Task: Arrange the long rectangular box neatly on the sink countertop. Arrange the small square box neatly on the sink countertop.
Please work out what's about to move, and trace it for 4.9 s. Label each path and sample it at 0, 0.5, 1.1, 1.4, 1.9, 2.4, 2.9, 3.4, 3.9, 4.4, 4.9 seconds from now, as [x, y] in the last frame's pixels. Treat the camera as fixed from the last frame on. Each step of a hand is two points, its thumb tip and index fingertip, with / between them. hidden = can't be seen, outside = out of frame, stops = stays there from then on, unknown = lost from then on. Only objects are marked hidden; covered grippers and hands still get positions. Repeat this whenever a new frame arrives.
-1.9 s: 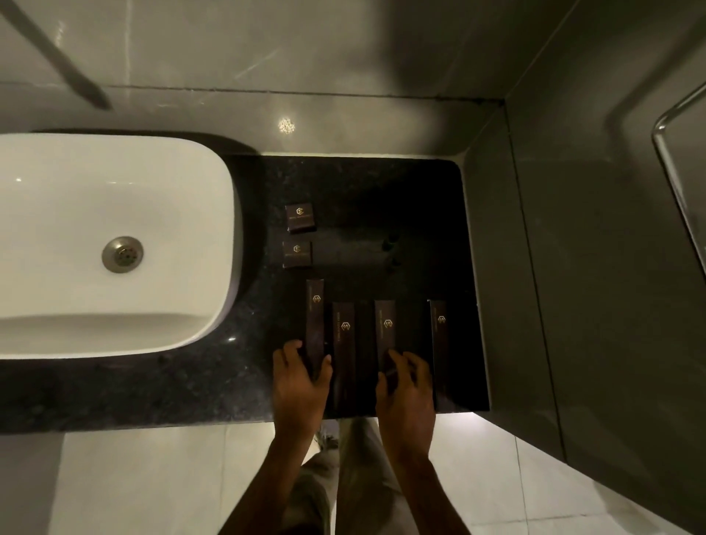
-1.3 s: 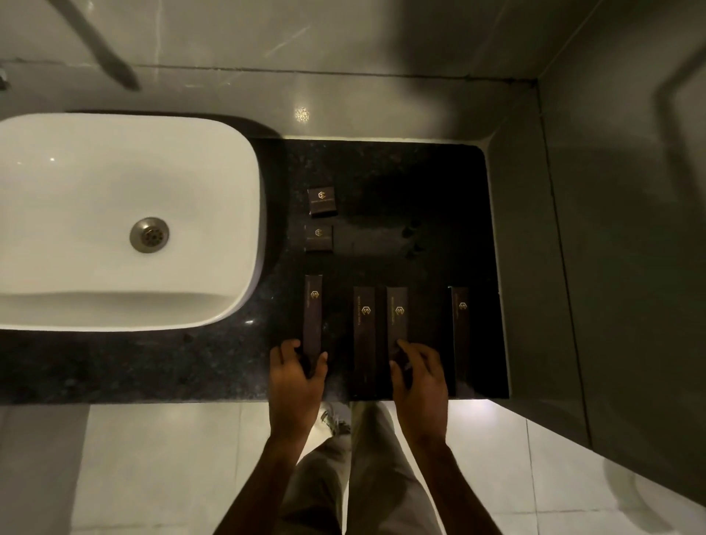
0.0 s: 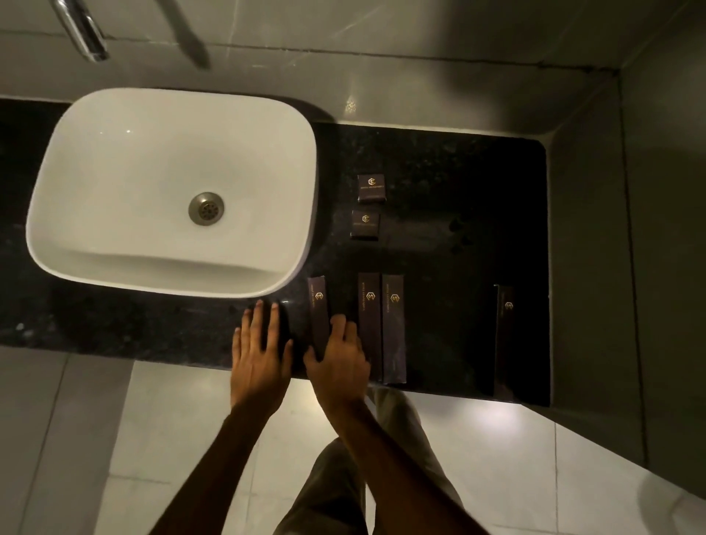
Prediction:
narrow long brown box: [320, 321] [458, 330] [459, 338] [464, 331] stops
small square brown box: [371, 188] [371, 188] [371, 188] [371, 188] [371, 188] [371, 188] [371, 188] [371, 188] [371, 188] [381, 178] [403, 217]
left hand: [288, 342]/[270, 309] [351, 327]/[335, 293] [368, 326]/[354, 302] [396, 363]/[392, 320] [471, 374]/[467, 323] [473, 369]/[466, 322] [360, 370]/[352, 316] [358, 376]/[358, 318] [373, 306]/[361, 266] [360, 241]/[359, 207] [363, 239]/[361, 207]
right hand: [304, 347]/[332, 320] [444, 351]/[462, 340] [488, 348]/[502, 333] [454, 354]/[463, 334] [510, 358]/[524, 340] [506, 357]/[517, 339] [397, 360]/[403, 319] [399, 363]/[409, 321] [402, 283]/[409, 256] [388, 195]/[385, 167] [407, 240]/[405, 204]

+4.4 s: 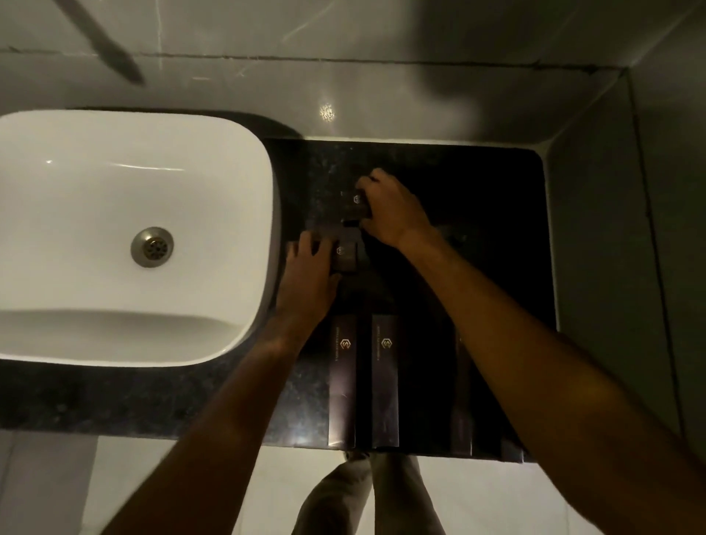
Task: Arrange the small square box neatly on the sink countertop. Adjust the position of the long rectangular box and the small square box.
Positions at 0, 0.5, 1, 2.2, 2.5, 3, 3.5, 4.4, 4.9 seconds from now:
small square brown box: [355, 204] [382, 251] [387, 250] [439, 229] [439, 229] [391, 248] [383, 253] stops
small square brown box: [342, 256] [345, 251] [347, 250] [393, 234] [393, 234] [349, 249] [344, 253] stops
tiny dark bottle: [450, 246] [450, 246] [450, 246] [456, 258] [434, 244] hidden hidden [454, 257] [454, 257]
tiny dark bottle: hidden hidden hidden [490, 257] [468, 245] hidden hidden [481, 259] [481, 259]
left hand: [335, 277]/[331, 237] [338, 274]/[334, 237] [334, 275]/[333, 236] [459, 266]/[453, 249] [445, 260]/[438, 232] [339, 288]/[336, 234] [341, 276]/[337, 237] [335, 443]/[332, 373] [330, 438]/[331, 373]
right hand: [365, 222]/[360, 189] [389, 273]/[385, 231] [390, 271]/[389, 231] [479, 263]/[485, 246] [457, 263]/[472, 229] [377, 282]/[385, 225] [388, 278]/[391, 239] [381, 428]/[391, 370] [381, 430]/[390, 371]

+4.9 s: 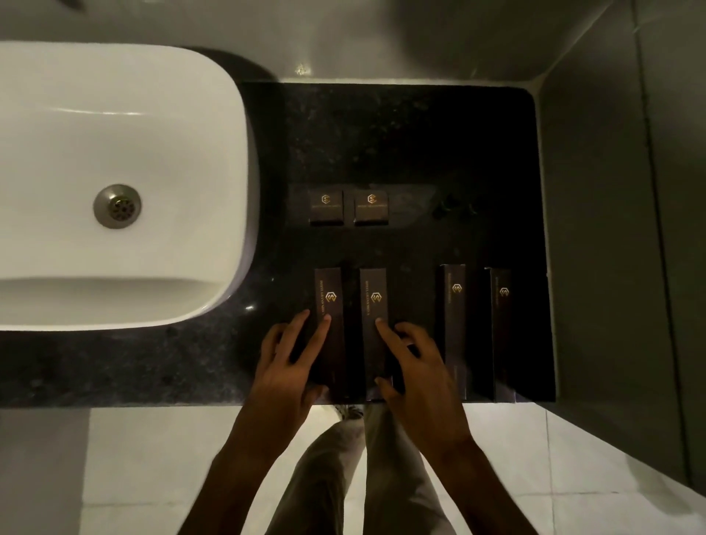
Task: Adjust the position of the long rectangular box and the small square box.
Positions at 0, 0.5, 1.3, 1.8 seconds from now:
left hand: [326, 392]/[323, 327] [342, 365]/[326, 315] [463, 399]/[457, 317] [469, 390]/[462, 314]
right hand: [377, 380]/[384, 322] [461, 361]/[472, 315] [485, 355]/[505, 337] [493, 360]/[520, 339]

